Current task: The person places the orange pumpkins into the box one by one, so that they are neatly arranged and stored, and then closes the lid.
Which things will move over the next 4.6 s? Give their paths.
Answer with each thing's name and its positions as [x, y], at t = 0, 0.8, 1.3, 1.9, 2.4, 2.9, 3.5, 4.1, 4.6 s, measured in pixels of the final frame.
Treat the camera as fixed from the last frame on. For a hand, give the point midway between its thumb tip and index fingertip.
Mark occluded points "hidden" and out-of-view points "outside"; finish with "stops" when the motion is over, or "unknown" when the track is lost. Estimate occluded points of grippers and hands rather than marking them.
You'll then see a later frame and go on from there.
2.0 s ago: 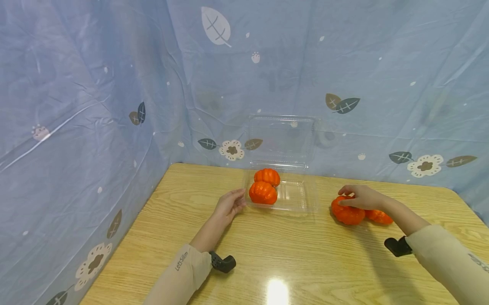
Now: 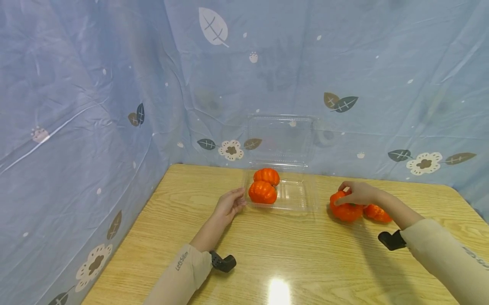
small orange pumpkin: [346, 207] [345, 199] [336, 189] [309, 181] [298, 181] [293, 179] stops
right hand: [340, 200] [338, 191] [328, 183] [305, 174] [295, 174] [291, 175] stops

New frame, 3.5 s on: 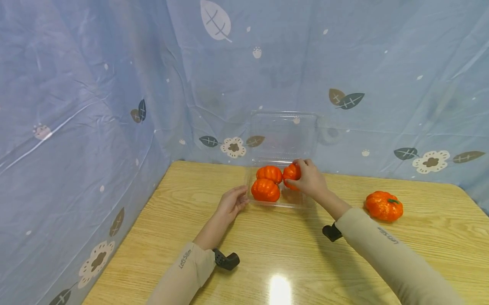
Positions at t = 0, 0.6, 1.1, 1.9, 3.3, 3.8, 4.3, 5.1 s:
right hand: [292, 174] [293, 171] [293, 174] [296, 174] [302, 168] [297, 183] [300, 196] [310, 200]

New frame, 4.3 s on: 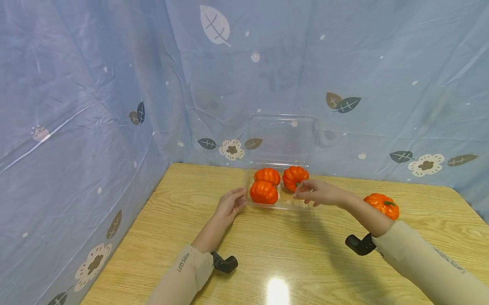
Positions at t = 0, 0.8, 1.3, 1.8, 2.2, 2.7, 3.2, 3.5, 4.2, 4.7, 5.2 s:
right hand: [298, 198] [308, 202] [322, 204] [338, 212] [352, 213] [376, 213] [384, 212] [384, 211] [381, 210] stops

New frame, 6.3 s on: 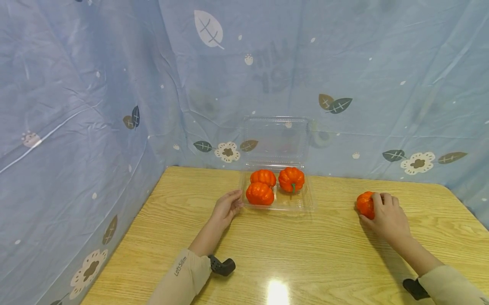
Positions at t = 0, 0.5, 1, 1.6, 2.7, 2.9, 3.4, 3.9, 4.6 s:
small orange pumpkin: [370, 206] [370, 204] [367, 205] [373, 215] [360, 210] [350, 206] [336, 199] [319, 192] [299, 192]
right hand: [371, 210] [370, 207] [367, 206] [370, 214] [356, 209] [348, 206] [334, 200] [317, 194] [298, 193]

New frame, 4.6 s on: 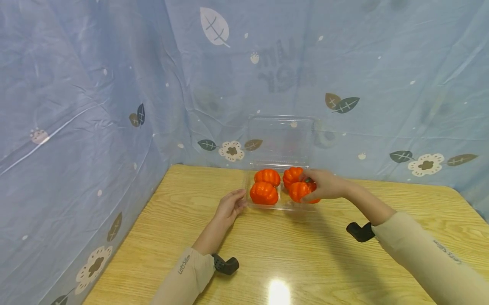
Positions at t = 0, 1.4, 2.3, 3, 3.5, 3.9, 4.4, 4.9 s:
left hand: [247, 192] [247, 191] [246, 192] [247, 192] [244, 185] [245, 162] [245, 140] [247, 133]
right hand: [303, 193] [295, 197] [296, 196] [299, 192] [309, 179] [315, 169] [322, 153] [320, 140]

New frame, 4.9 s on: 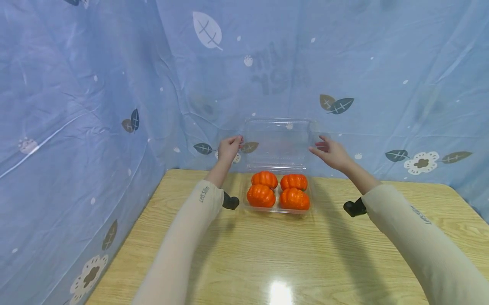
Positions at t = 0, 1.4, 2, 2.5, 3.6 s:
clear plastic box's hinged lid: [277, 143] [279, 175] [279, 186] stops
left hand: [242, 136] [241, 179] [242, 203] [243, 207] [243, 210]
right hand: [316, 141] [326, 184] [317, 212] stops

